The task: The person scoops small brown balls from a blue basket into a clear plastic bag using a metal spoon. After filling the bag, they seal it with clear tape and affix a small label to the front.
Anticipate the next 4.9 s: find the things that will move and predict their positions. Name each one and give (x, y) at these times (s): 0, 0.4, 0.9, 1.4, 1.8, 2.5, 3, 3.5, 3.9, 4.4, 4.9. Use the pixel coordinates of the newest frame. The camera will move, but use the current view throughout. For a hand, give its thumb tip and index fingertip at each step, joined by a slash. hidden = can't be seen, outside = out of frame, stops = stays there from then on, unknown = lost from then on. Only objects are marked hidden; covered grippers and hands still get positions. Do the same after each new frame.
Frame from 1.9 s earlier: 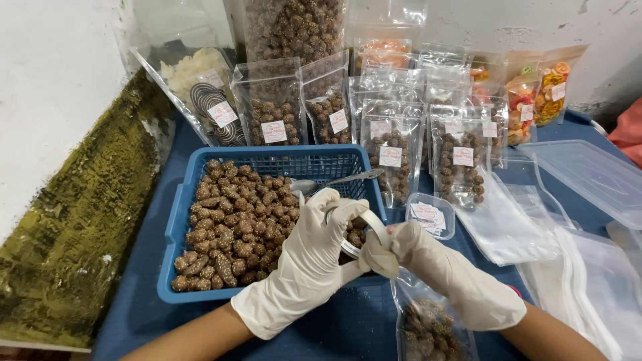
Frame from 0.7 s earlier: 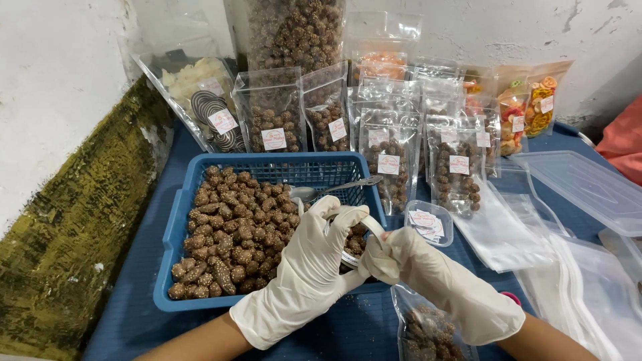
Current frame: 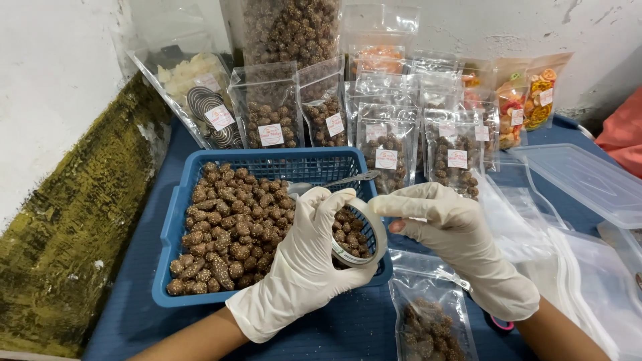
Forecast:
roll of clear tape: (356, 233) (362, 243) (373, 270) (362, 269) (384, 278) (362, 297) (363, 307) (355, 312) (349, 302) (355, 303) (361, 303)
pink and black scissors: (483, 301) (483, 301) (483, 301) (483, 301) (483, 301) (483, 301) (483, 301) (483, 301) (483, 301) (483, 301) (476, 287)
left hand: (378, 263)/(350, 192) (381, 280)/(366, 199) (389, 320)/(380, 215) (378, 309)/(378, 211) (377, 323)/(388, 215) (364, 340)/(390, 223) (375, 325)/(402, 231) (370, 314)/(396, 231) (362, 283)/(388, 225) (365, 290)/(389, 220) (372, 317)/(391, 213)
right hand: (387, 224)/(381, 212) (394, 234)/(392, 233) (425, 244)/(411, 247) (406, 226)/(394, 225) (403, 229)/(400, 219) (415, 240)/(414, 229) (396, 230)/(399, 223) (394, 230)/(393, 225) (381, 210)/(382, 211) (477, 256)/(467, 250) (501, 316)/(489, 284)

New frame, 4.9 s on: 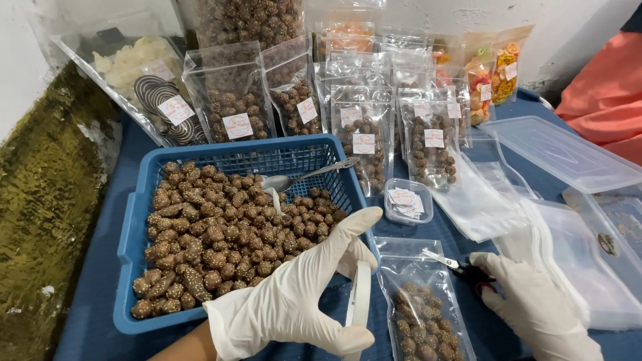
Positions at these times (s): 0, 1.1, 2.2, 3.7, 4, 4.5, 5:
roll of clear tape: (356, 311) (354, 318) (354, 328) (337, 339) stops
pink and black scissors: (465, 271) (416, 319) (410, 306) outside outside (398, 329) (454, 313)
left hand: (371, 327)/(379, 206) outside/(389, 238) outside/(397, 245) (382, 354)/(415, 322) (378, 324)/(404, 305) (373, 266)/(377, 241) (364, 255)/(368, 228)
right hand: (486, 292)/(473, 262) (438, 333)/(430, 332) (419, 333)/(425, 311) outside outside outside/(393, 335) (481, 336)/(456, 320)

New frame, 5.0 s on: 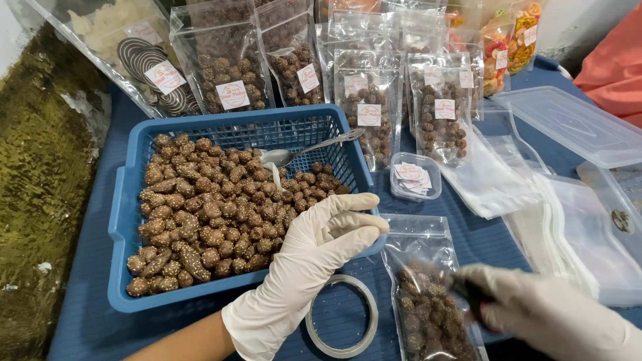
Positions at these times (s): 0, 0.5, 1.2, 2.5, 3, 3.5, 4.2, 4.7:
pink and black scissors: (467, 292) (501, 234) stops
small white label with red print: hidden hidden (419, 176) (430, 285) (433, 290) stops
cut strip of clear tape: (381, 241) (381, 240) (386, 240) (391, 238) (392, 239) (392, 244) (431, 274) (446, 294)
left hand: (372, 231)/(376, 203) (372, 233)/(375, 202) (375, 234)/(378, 204) (378, 235)/(383, 205) (378, 237)/(382, 205) (382, 243)/(383, 208) (400, 262)/(397, 224) (434, 304)/(436, 288)
right hand: (492, 314)/(465, 298) (470, 193)/(479, 219) (433, 186)/(428, 178) (436, 304)/(425, 280) (445, 304)/(447, 274) (394, 263)/(412, 252) (474, 298)/(485, 298) (468, 318)/(493, 310)

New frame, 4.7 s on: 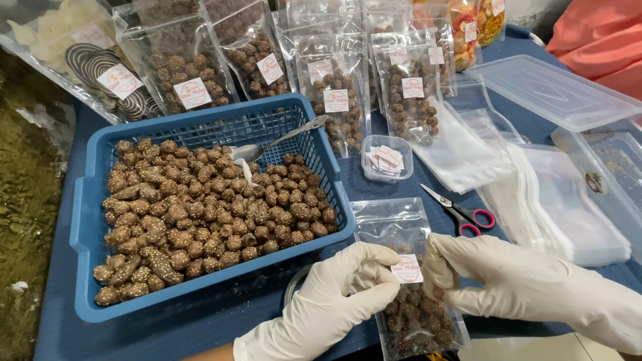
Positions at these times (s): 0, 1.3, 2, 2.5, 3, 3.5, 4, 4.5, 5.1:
small white label with red print: (405, 269) (412, 274) (415, 274) (413, 254) (411, 273) (410, 274) (411, 269) (409, 276) (408, 275)
cut strip of clear tape: (409, 271) (414, 258) (412, 258) (414, 246) (412, 260) (412, 261) (412, 259) (410, 262) (408, 261)
left hand: (394, 282)/(399, 266) (405, 269)/(400, 262) (399, 265)/(399, 254) (396, 268)/(396, 253) (394, 278)/(395, 265) (399, 279)/(400, 267) (398, 282)/(399, 269) (397, 280)/(396, 268) (389, 273)/(387, 259)
right hand: (434, 292)/(456, 282) (439, 251)/(451, 244) (421, 270)/(439, 258) (439, 250)/(471, 239) (431, 262)/(461, 249) (426, 263)/(451, 247) (426, 263)/(457, 246) (423, 267)/(451, 251) (426, 269)/(454, 255)

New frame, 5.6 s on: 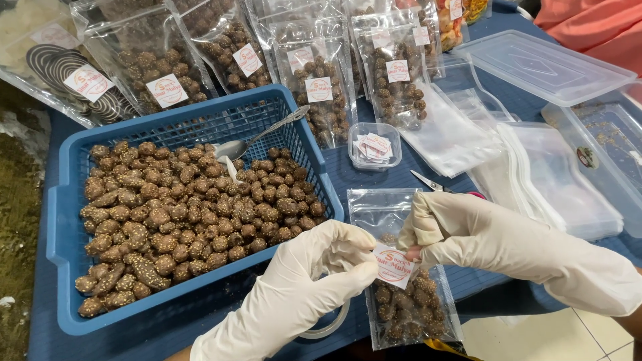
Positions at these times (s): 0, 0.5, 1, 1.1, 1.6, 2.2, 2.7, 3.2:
small white label with red print: (392, 266) (393, 262) (392, 253) (395, 263) (392, 275) (401, 250) (401, 256) (397, 255)
cut strip of clear tape: (391, 253) (391, 252) (390, 246) (389, 250) (392, 255) (401, 243) (402, 250) (397, 250)
left hand: (373, 266)/(372, 252) (373, 270)/(373, 247) (366, 267)/(369, 238) (365, 265)/(367, 236) (379, 269)/(372, 236) (401, 334)/(399, 268) (389, 277)/(396, 278) (384, 285)/(397, 260)
right hand: (411, 259)/(435, 242) (420, 256)/(448, 242) (429, 249)/(452, 238) (422, 252)/(454, 240) (416, 260)/(446, 246) (413, 238)/(427, 226) (409, 243)/(425, 232) (444, 270)/(429, 264)

